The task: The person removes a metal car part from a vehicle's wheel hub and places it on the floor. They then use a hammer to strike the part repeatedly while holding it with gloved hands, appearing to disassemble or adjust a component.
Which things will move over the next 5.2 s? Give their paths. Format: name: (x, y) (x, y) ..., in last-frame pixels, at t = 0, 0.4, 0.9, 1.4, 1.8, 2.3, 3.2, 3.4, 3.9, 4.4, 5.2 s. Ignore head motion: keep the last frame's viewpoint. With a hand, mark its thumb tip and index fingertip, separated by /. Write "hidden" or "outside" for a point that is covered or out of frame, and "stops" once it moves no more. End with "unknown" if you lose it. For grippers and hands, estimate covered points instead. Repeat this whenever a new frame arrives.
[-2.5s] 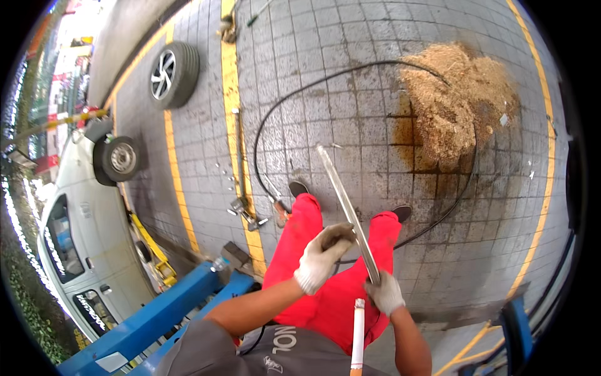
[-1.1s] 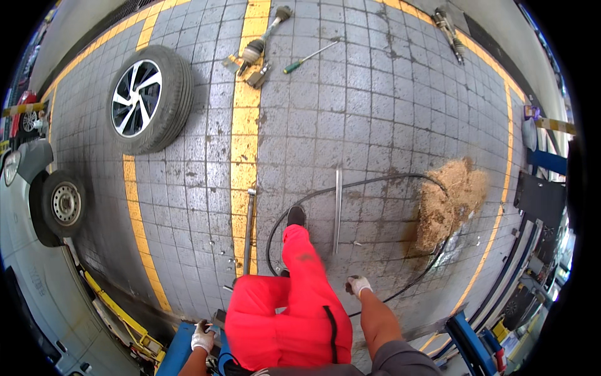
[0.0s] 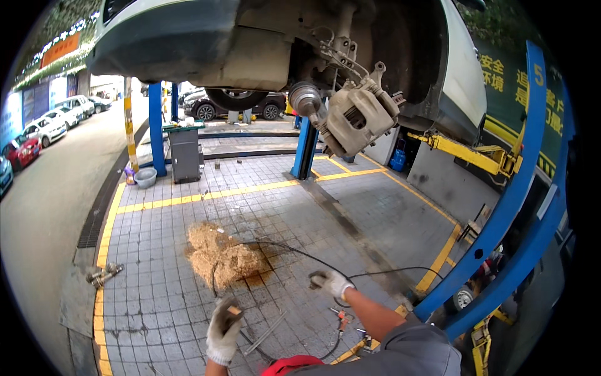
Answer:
drive axle with black boots: (304, 98) (304, 98) (298, 88) (319, 68) (313, 64) (318, 72) (324, 68) (315, 64) (324, 66) (315, 74) (311, 69)
cigarette: (234, 310) (247, 291) (235, 289) stops
left hand: (237, 323)/(228, 301) (273, 250)/(291, 237) (272, 105)/(266, 105) (300, 64)/(317, 55) (294, 59)/(308, 48) (300, 63)/(317, 52) (303, 61)/(319, 52) (299, 62)/(318, 52) (303, 63)/(319, 55) (301, 63)/(317, 62) (298, 62)/(310, 59)
right hand: (313, 279)/(311, 280) (302, 150)/(301, 127) (316, 118)/(311, 103) (346, 72)/(347, 66) (333, 74)/(338, 62) (340, 79)/(347, 71) (339, 73)/(343, 66) (340, 73)/(346, 68) (340, 74)/(347, 68) (333, 82)/(337, 79) (332, 79)/(332, 75)

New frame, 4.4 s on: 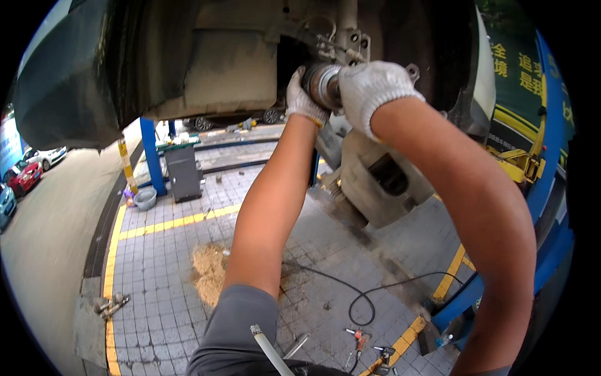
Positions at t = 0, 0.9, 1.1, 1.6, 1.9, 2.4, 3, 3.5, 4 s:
drive axle with black boots: (322, 85) (316, 76) (313, 74) (313, 76) (298, 85) (305, 109) hidden hidden hidden
left hand: (300, 68)/(322, 64) (296, 67)/(312, 61) (292, 65)/(313, 59) (295, 62)/(314, 55) (296, 91)/(294, 77) (306, 109)/(301, 92) (265, 72)/(259, 61) (237, 102)/(235, 92) (224, 97)/(223, 87)
right hand: (354, 99)/(357, 92) (352, 96)/(351, 87) (344, 92)/(342, 83) (348, 86)/(342, 76) (338, 116)/(329, 103) (314, 257)/(304, 237) outside outside outside

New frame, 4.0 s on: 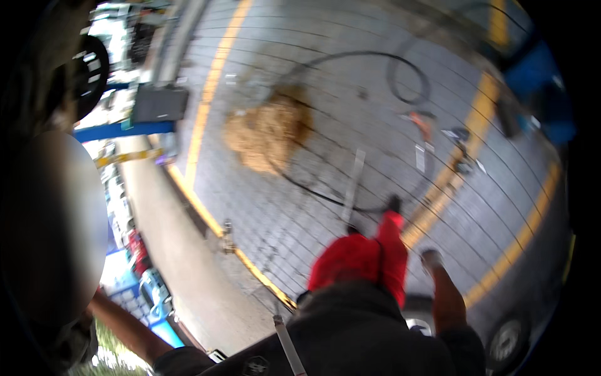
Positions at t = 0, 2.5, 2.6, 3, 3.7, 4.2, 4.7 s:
long metal pry bar: (353, 186) (353, 186) (353, 186) (353, 186) (353, 186) (345, 188) (333, 177)
cigarette: (289, 346) (289, 346) (289, 346) (289, 346) (385, 95) (432, 170) (381, 154)
left hand: (41, 264)/(36, 254) (55, 332)/(64, 314) (54, 329)/(61, 310) (68, 340)/(67, 321) (270, 116)/(251, 136) (394, 167)/(390, 184) (356, 151)/(342, 164)

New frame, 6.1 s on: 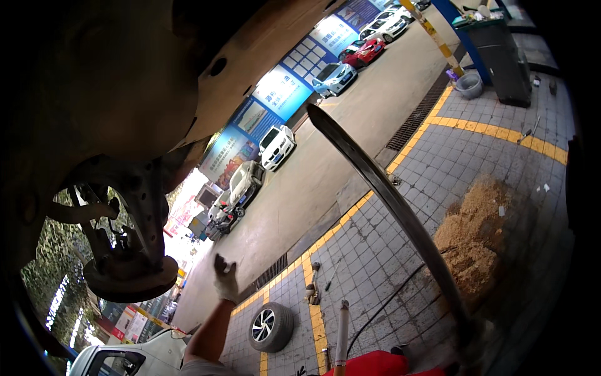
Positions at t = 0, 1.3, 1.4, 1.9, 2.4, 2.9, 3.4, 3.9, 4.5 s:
long metal pry bar: (399, 209) (321, 114) (344, 110) (367, 94) (328, 55) (354, 79) (441, 213) (471, 321) (414, 336)
drive axle with black boots: hidden hidden hidden hidden hidden (186, 201) (265, 272) (374, 334) (370, 349)
left hand: (230, 267)/(214, 256) (148, 202)/(137, 196) (151, 201)/(139, 196) (157, 184)/(146, 183) (167, 178)/(159, 179) (204, 186)/(204, 183) (271, 263)/(278, 264) (385, 326)/(386, 331) (373, 343)/(376, 348)
right hand: (452, 335)/(466, 323) (479, 181)/(477, 126) (483, 193)/(485, 139) (476, 175)/(475, 124) (443, 83)/(447, 69) (464, 157)/(471, 143) (487, 292)/(496, 283) (509, 347)/(515, 339) (442, 351)/(448, 346)

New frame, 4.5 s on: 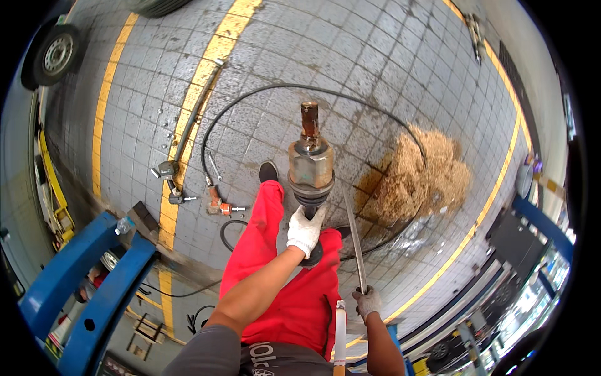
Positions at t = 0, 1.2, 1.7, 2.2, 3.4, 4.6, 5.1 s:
long metal pry bar: (357, 246) (345, 98) (290, 105) stops
drive axle with black boots: (309, 202) (254, 138) (256, 155) (238, 195) outside outside outside
left hand: (323, 208)/(317, 209) (259, 146)/(243, 147) (265, 174)/(251, 173) (254, 207)/(244, 203) (282, 7)/(274, 4) outside outside
right hand: (354, 294)/(359, 293) (364, 133)/(374, 128) (284, 72)/(304, 79) (270, 117)/(276, 109) outside unknown

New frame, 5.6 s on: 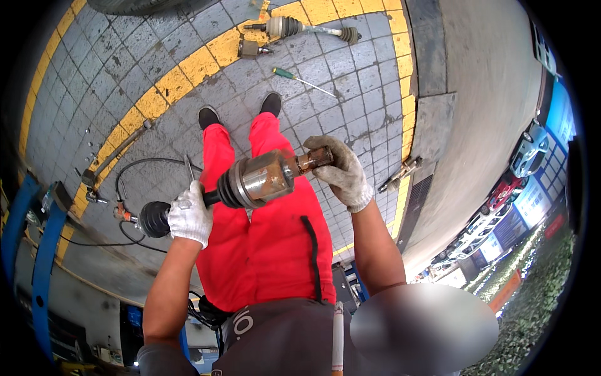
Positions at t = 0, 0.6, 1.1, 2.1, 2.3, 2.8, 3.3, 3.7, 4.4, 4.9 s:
drive axle with black boots: (217, 196) (213, 209) (215, 210) (216, 204) (215, 201) (207, 192) (214, 187) (215, 189) (222, 176) (219, 158)
cigarette: (338, 338) (338, 338) (338, 338) (349, 192) (349, 193) (350, 194) (349, 171) (349, 180) (348, 177) (364, 156)
left hand: (208, 204)/(198, 192) (209, 218)/(199, 206) (210, 217)/(201, 207) (219, 210)/(206, 206) (219, 209)/(209, 205) (211, 198)/(196, 191) (213, 194)/(199, 187) (218, 196)/(202, 186) (225, 185)/(210, 177) (218, 158)/(215, 155)
right hand: (315, 174)/(308, 144) (298, 182)/(292, 158) (363, 172)/(348, 145) (371, 227)/(325, 200) (359, 188)/(350, 189) (357, 188)/(345, 192) (362, 167)/(342, 169) (363, 176)/(345, 178) (365, 174)/(345, 175) (375, 155)/(359, 155)

